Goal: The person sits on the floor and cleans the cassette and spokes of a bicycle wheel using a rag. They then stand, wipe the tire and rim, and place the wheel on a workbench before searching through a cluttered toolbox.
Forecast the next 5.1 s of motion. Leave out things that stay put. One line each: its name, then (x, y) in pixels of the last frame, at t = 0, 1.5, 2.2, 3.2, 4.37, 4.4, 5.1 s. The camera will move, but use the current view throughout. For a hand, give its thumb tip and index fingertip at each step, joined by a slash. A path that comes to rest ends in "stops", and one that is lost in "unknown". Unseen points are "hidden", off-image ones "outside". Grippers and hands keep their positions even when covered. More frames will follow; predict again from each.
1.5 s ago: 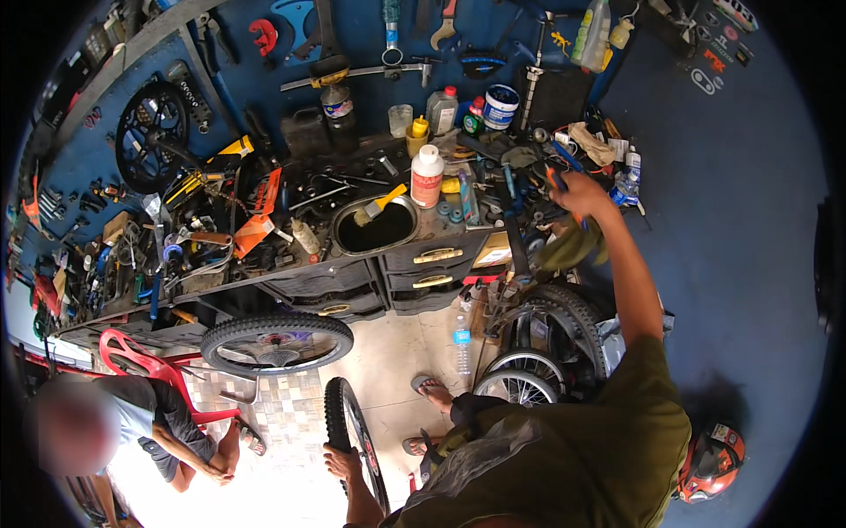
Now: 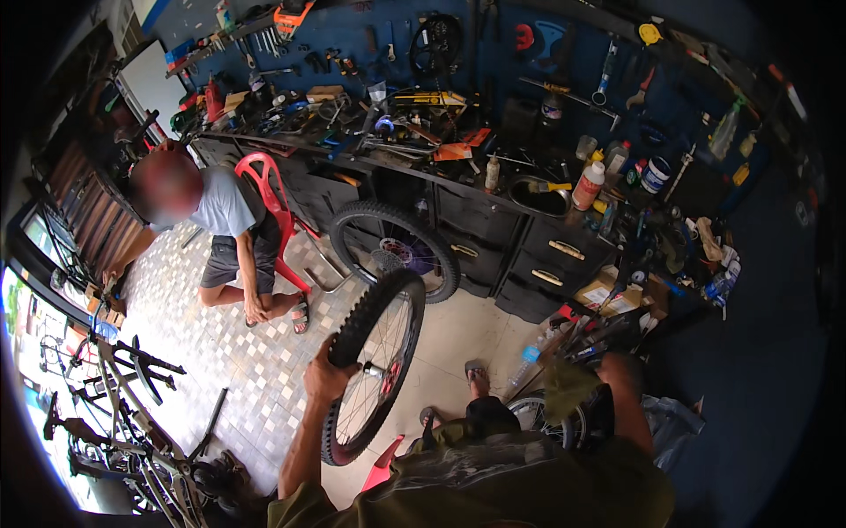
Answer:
bicycle wheel with red disc rotor: (374, 368) (378, 198) (380, 193) (369, 202) (368, 203) (365, 210) (356, 208)
large olive green rag: (568, 383) (459, 309) (449, 299) (367, 282) (359, 266) (341, 267) (352, 225)
left hand: (357, 365)/(332, 333) (279, 263)/(247, 245) (296, 254)/(253, 234) (295, 262)/(254, 249) (299, 270)/(252, 250) stops
right hand: (599, 371)/(605, 365) (474, 284)/(460, 276) (388, 269)/(393, 266) (359, 257)/(359, 254) (333, 207)/(332, 198) (323, 213)/(321, 202) (350, 162)/(353, 160)

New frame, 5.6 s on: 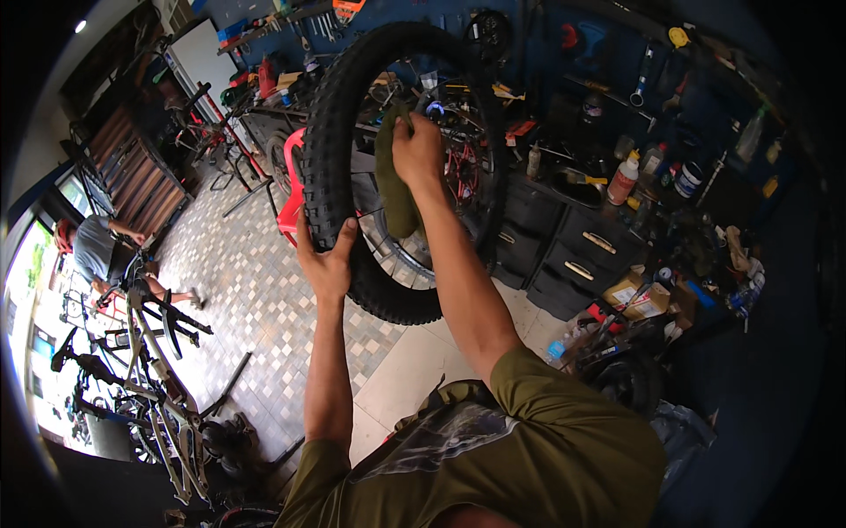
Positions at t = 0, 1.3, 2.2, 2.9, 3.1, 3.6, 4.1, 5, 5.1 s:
bicycle wheel with red disc rotor: (416, 172) (385, 183) (389, 174) (390, 171) (391, 171) (395, 171) (395, 172) (399, 160) (394, 163)
large olive green rag: (394, 174) (476, 235) (481, 220) (472, 169) (466, 177) (444, 125) (440, 115) (407, 82) (393, 86)
left hand: (345, 223)/(302, 208) (256, 203)/(249, 211) (263, 187)/(256, 198) (268, 186)/(267, 199) (266, 187)/(265, 200) (273, 191)/(265, 199) (272, 199)/(267, 208) (282, 186)/(271, 197) (280, 188)/(266, 199)
right hand: (393, 126)/(394, 129) (464, 214)/(471, 211) (473, 194)/(475, 194) (458, 150)/(453, 143) (455, 155)/(451, 147) (432, 114)/(423, 109) (427, 103)/(416, 99) (393, 70)/(380, 70) (386, 81)/(372, 83)

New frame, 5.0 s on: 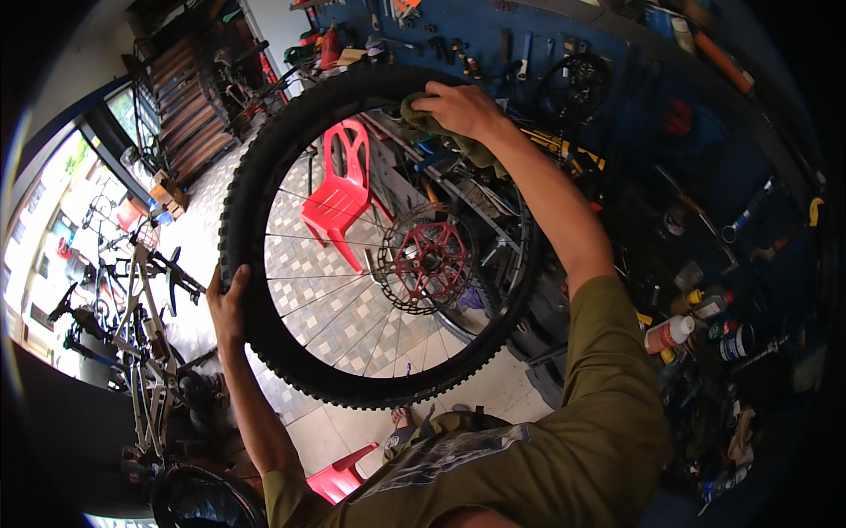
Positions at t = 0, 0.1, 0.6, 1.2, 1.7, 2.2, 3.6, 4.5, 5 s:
bicycle wheel with red disc rotor: (403, 248) (394, 251) (390, 260) (290, 335) (317, 392) (302, 386) (370, 288) (360, 291) (364, 279)
large olive green rag: (449, 132) (425, 138) (441, 133) (582, 318) (502, 494) (482, 484) (465, 426) (327, 204) (480, 171)
left hand: (242, 266)/(239, 262) (240, 269)/(233, 263) (254, 289)/(227, 272) (262, 325)/(247, 266) (316, 402)/(330, 392) (289, 397)/(264, 397) (261, 326)/(264, 304) (259, 314)/(266, 291) (259, 320)/(262, 297)
right hand: (434, 110)/(416, 105) (416, 128)/(396, 127) (434, 101)/(412, 91) (599, 277)/(603, 249) (516, 464)/(523, 454) (495, 461)/(505, 453) (460, 396)/(487, 363) (328, 212)/(330, 183) (538, 146)/(541, 130)

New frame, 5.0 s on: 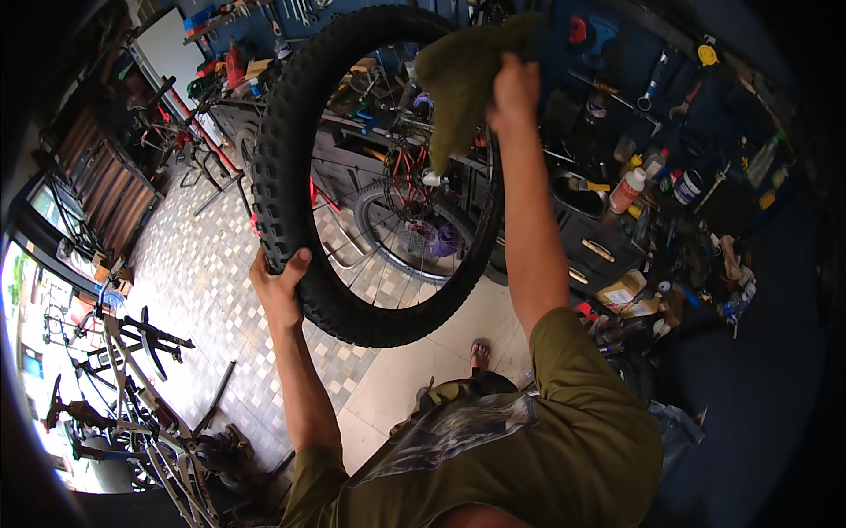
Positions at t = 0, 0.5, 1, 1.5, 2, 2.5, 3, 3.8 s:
bicycle wheel with red disc rotor: (399, 176) (402, 170) (398, 166) (398, 162) (413, 160) (405, 170) (411, 180) (421, 179)
large olive green rag: (463, 79) (439, 125) (305, 249) (415, 117) (490, 80) (472, 251) (366, 332) (478, 228)
left hand: (304, 251)/(293, 239) (304, 247)/(291, 231) (249, 217)/(278, 222) (248, 220)/(265, 207) (244, 225)/(256, 215) (248, 217)/(250, 218) (284, 230)/(274, 223) (302, 225)/(282, 218)
right hand: (503, 50)/(499, 43) (431, 108)/(437, 81) (297, 275)/(305, 236) (388, 147)/(391, 115) (495, 63)/(499, 54) (472, 247)/(484, 234) (364, 337)/(364, 318) (466, 225)/(471, 198)

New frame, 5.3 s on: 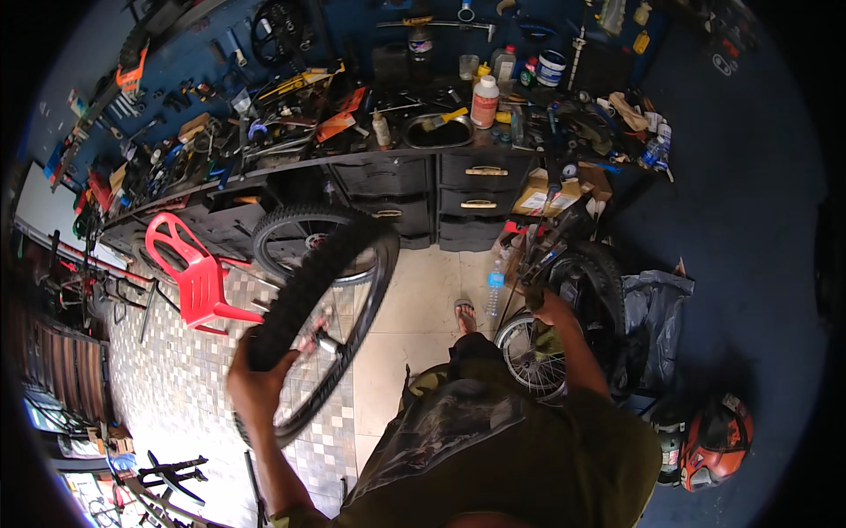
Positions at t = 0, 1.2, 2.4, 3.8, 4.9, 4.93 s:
bicycle wheel with red disc rotor: (320, 337) (405, 294) (383, 251) (373, 248) stops
large olive green rag: (535, 293) (533, 119) hidden hidden (533, 117) (533, 117)
small metal socket tool: hidden hidden hidden (411, 109) (482, 149) (485, 150)
left hand: (291, 358)/(254, 330) (400, 319)/(381, 306) (375, 248)/(375, 226) (414, 276)/(399, 272) (476, 154)/(478, 152) (476, 154)/(478, 152)
right hand: (531, 316)/(545, 292) (541, 107)/(543, 93) (450, 88)/(446, 87) (418, 113)/(413, 111) (490, 154)/(490, 148) (490, 154)/(489, 147)

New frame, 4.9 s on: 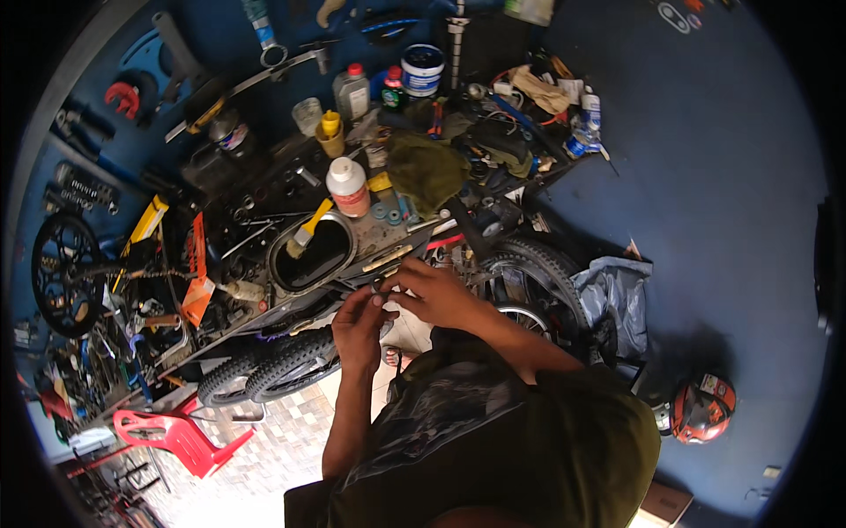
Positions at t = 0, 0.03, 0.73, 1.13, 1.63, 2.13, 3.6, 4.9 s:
large olive green rag: (426, 169) (426, 169) (426, 169) (427, 137) (444, 112) (442, 111) (534, 79) (426, 178)
small grey-green rag: (501, 145) (501, 145) (501, 145) (501, 145) (501, 145) (496, 118) hidden (506, 61)
small metal socket tool: (378, 289) (382, 289) (358, 283) (353, 287) (361, 284) (362, 286) (377, 280) (393, 273)
left hand: (374, 300)/(373, 288) (374, 299)/(374, 288) (342, 285)/(351, 278) (339, 287)/(351, 288) (347, 282)/(358, 288) (347, 281)/(358, 288) (367, 274)/(374, 279) (384, 265)/(388, 271)
right hand: (392, 300)/(387, 289) (392, 300)/(386, 288) (445, 176)/(448, 155) (441, 125)/(447, 111) (462, 98)/(460, 90) (490, 104)/(496, 94) (545, 60)/(528, 45) (438, 122)/(415, 116)

